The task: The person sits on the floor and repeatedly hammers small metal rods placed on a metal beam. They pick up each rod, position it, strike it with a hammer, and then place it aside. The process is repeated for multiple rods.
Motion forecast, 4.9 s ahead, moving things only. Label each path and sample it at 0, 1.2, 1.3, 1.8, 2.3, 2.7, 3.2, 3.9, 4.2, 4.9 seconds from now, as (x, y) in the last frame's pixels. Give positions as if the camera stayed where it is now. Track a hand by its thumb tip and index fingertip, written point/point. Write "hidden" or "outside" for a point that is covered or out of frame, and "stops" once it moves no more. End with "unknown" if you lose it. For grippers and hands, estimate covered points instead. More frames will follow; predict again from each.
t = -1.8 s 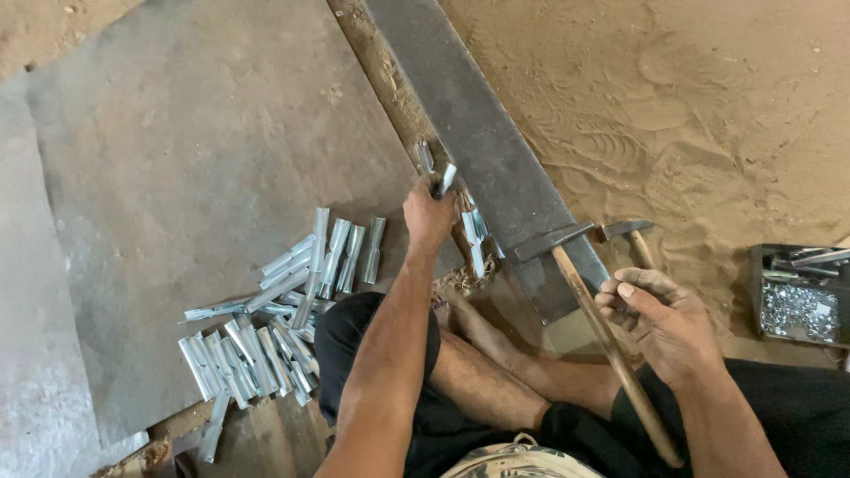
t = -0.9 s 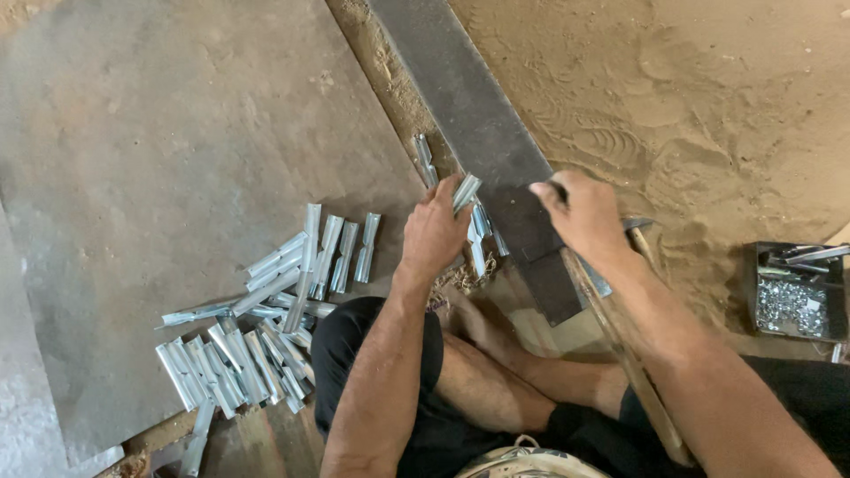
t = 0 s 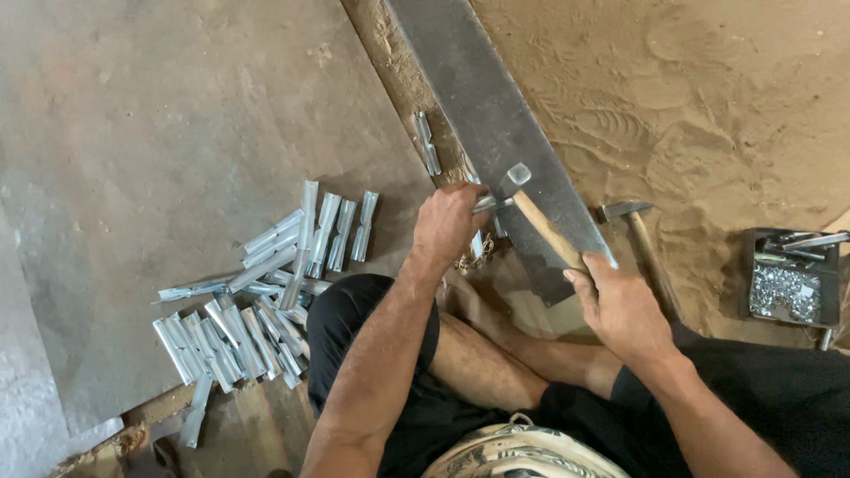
long wooden-handled hammer: (564, 250) (577, 232) (579, 231) (593, 226) (593, 227) (570, 232) (614, 313) (614, 313) (614, 313) (617, 269)
small silver metal rod: (471, 207) (486, 192) (487, 192) (488, 193) (486, 190) (486, 189) (473, 157) (468, 159) (443, 158) (483, 203)
left hand: (490, 214)/(485, 192) (498, 203)/(493, 177) (498, 200)/(493, 176) (499, 203)/(493, 177) (499, 201)/(490, 179) (497, 202)/(489, 179) (474, 160)/(479, 144) (468, 159)/(488, 147) (437, 137)/(469, 158) (498, 213)/(485, 191)
right hand: (571, 276)/(586, 263) (583, 265)/(596, 245) (586, 265)/(598, 242) (593, 258)/(609, 238) (606, 246)/(584, 264) (569, 252)/(592, 259) (657, 256)/(636, 276) (554, 193)/(552, 192) (511, 175)/(517, 166) (620, 290)/(629, 293)

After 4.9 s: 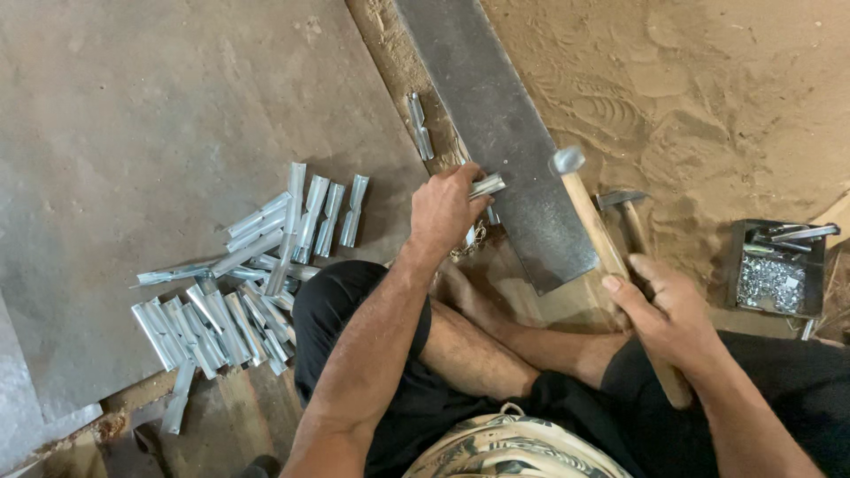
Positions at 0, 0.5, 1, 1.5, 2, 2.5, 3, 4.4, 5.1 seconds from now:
long wooden-handled hammer: (610, 259) (569, 237) (607, 224) (585, 214) (573, 217) (582, 212) (593, 225) (602, 295) (602, 295)
small silver metal rod: (475, 190) (476, 191) (475, 170) (482, 170) (481, 171) (482, 171) (474, 166) (308, 185) (308, 185)
small silver metal rod: (420, 126) (420, 126) (420, 126) (420, 126) (420, 126) (420, 126) (420, 126) (420, 138) (452, 154)
left hand: (491, 201)/(479, 178) (488, 203)/(475, 177) (489, 180)/(482, 157) (492, 184)/(486, 160) (490, 183)/(485, 162) (492, 183)/(485, 161) (486, 182)/(474, 160) (428, 111)/(422, 121) (456, 155)/(448, 141)
right hand: (611, 279)/(620, 283) (576, 263)/(587, 244) (610, 252)/(625, 244) (584, 244)/(599, 234) (578, 245)/(589, 235) (584, 239)/(597, 226) (590, 235)/(575, 246) (580, 254)/(567, 254) (520, 180)/(535, 175)

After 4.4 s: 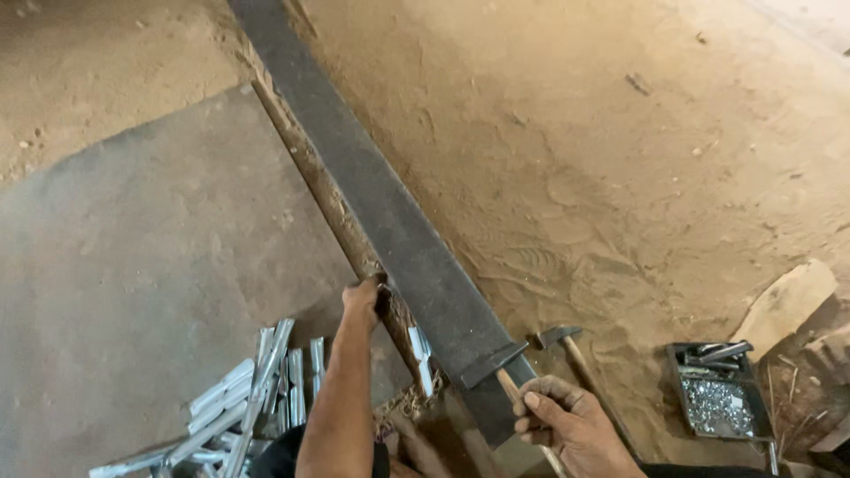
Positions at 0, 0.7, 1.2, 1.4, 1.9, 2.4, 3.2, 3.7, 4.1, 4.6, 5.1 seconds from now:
long wooden-handled hammer: (538, 432) (538, 432) (538, 432) (555, 460) (492, 411) (529, 395) (500, 384) (506, 384) (504, 398) (502, 375) (532, 455)
small silver metal rod: (381, 295) (405, 311) (424, 342) (430, 345) (436, 346) (423, 335) (435, 331) (434, 332) (437, 334) (434, 327) (381, 306)
left hand: (387, 270)/(383, 278) (409, 311)/(403, 297) (439, 348)/(433, 322) (444, 351)/(434, 331) (448, 354)/(440, 332) (441, 344)/(428, 323) (447, 338)/(443, 318) (450, 341)/(442, 320) (449, 339)/(438, 321) (446, 337)/(435, 318) (385, 308)/(392, 288)
right hand: (538, 394)/(528, 394) (469, 328)/(483, 321) (542, 411)/(575, 385) (575, 460)/(588, 433) (531, 416)/(539, 392) (559, 404)/(570, 392) (535, 407)/(543, 385) (538, 400)/(551, 376) (536, 404)/(521, 412) (519, 386)/(543, 393) (630, 389)/(640, 375)

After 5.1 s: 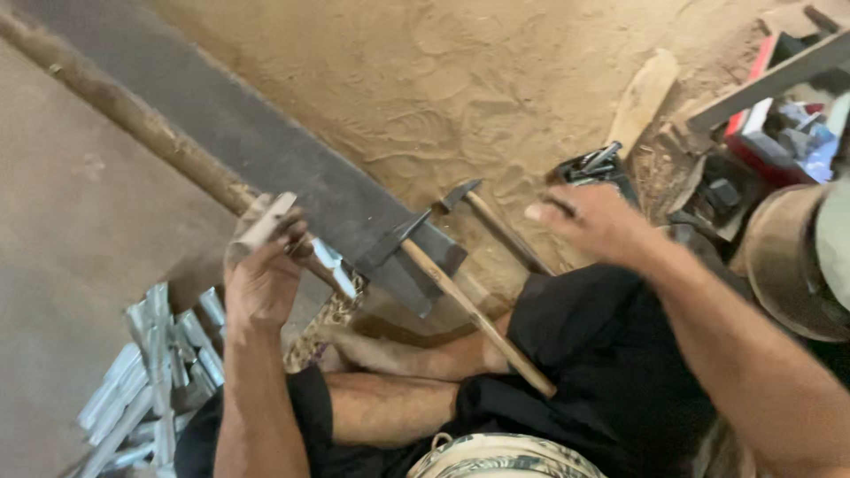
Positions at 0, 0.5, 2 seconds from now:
small silver metal rod: (263, 226) (238, 212) (290, 197)
left hand: (271, 227)/(271, 202) (252, 217)/(262, 209) (293, 194)/(289, 182)
right hand: (538, 215)/(544, 201) (584, 224)/(580, 200) (472, 139)/(471, 140)

